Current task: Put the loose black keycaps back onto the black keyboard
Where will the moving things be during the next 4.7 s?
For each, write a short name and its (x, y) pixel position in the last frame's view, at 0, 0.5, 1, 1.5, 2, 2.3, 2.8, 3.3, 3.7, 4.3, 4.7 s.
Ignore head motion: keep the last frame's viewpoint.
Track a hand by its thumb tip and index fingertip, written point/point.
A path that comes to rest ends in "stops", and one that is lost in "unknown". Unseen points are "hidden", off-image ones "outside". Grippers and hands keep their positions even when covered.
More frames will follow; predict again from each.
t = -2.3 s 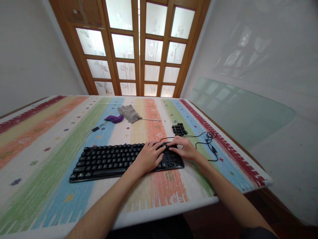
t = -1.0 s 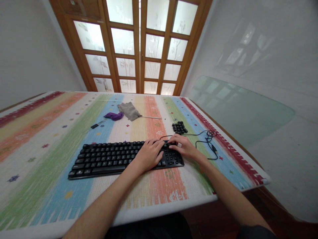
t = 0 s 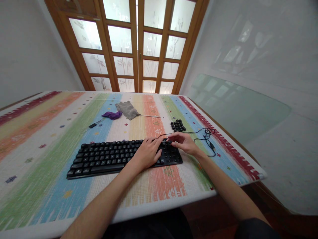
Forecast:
left hand: (161, 150)/(164, 140) (162, 150)/(165, 140) (161, 150)/(165, 139) (161, 150)/(165, 141) (161, 150)/(164, 142) (162, 151)/(166, 143) (165, 153)/(166, 144) (166, 155)/(168, 146) (170, 163)/(169, 146) (173, 166)/(170, 146) (174, 165)/(170, 146)
right hand: (171, 145)/(168, 138) (170, 143)/(170, 141) (168, 144)/(167, 141) (167, 145)/(168, 145) (167, 144)/(167, 145) (167, 145)/(168, 147) (167, 147)/(167, 149) (176, 132)/(175, 134) (182, 122)/(178, 122) (179, 121)/(176, 122) (178, 120)/(175, 120)

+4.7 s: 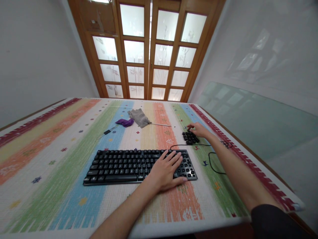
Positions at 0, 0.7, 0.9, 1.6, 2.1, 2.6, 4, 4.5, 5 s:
black keycap: (188, 129) (185, 149) (186, 153) (185, 154) (185, 155) (186, 154) (182, 152) hidden hidden
left hand: (189, 181)/(184, 159) (184, 177)/(183, 155) (180, 172)/(182, 152) (180, 164)/(184, 149) (181, 165)/(184, 155) (181, 164)/(186, 153) (175, 165)/(178, 151) (192, 181)/(188, 161) (192, 182)/(187, 161)
right hand: (190, 130)/(186, 129) (187, 150)/(182, 141) (187, 156)/(182, 148) (187, 157)/(182, 153) (186, 156)/(185, 153) (188, 157)/(184, 146) (191, 151)/(188, 150) (195, 129)/(193, 130) (192, 130)/(191, 130)

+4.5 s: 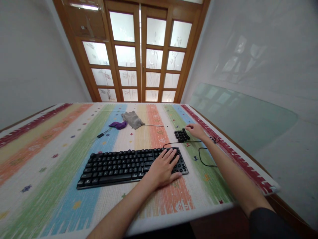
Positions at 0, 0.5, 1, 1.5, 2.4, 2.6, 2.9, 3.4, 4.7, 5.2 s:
black keycap: hidden hidden (180, 131) (178, 149) (177, 152) (177, 152) (177, 152) (177, 152) hidden hidden
left hand: (183, 175)/(180, 157) (183, 176)/(179, 157) (183, 177)/(179, 157) (183, 177)/(178, 155) (182, 176)/(178, 155) (183, 175)/(177, 154) (183, 176)/(177, 154) (183, 176)/(178, 154) (176, 164)/(167, 148) (175, 165)/(167, 147)
right hand: (186, 128)/(184, 129) (183, 129)/(182, 130) (182, 131)/(179, 131) (179, 150)/(177, 149) (178, 153)/(178, 152) (179, 152)/(178, 153) (179, 153)/(180, 155) (179, 155)/(180, 157) (175, 132)/(175, 133) (172, 135)/(173, 134)

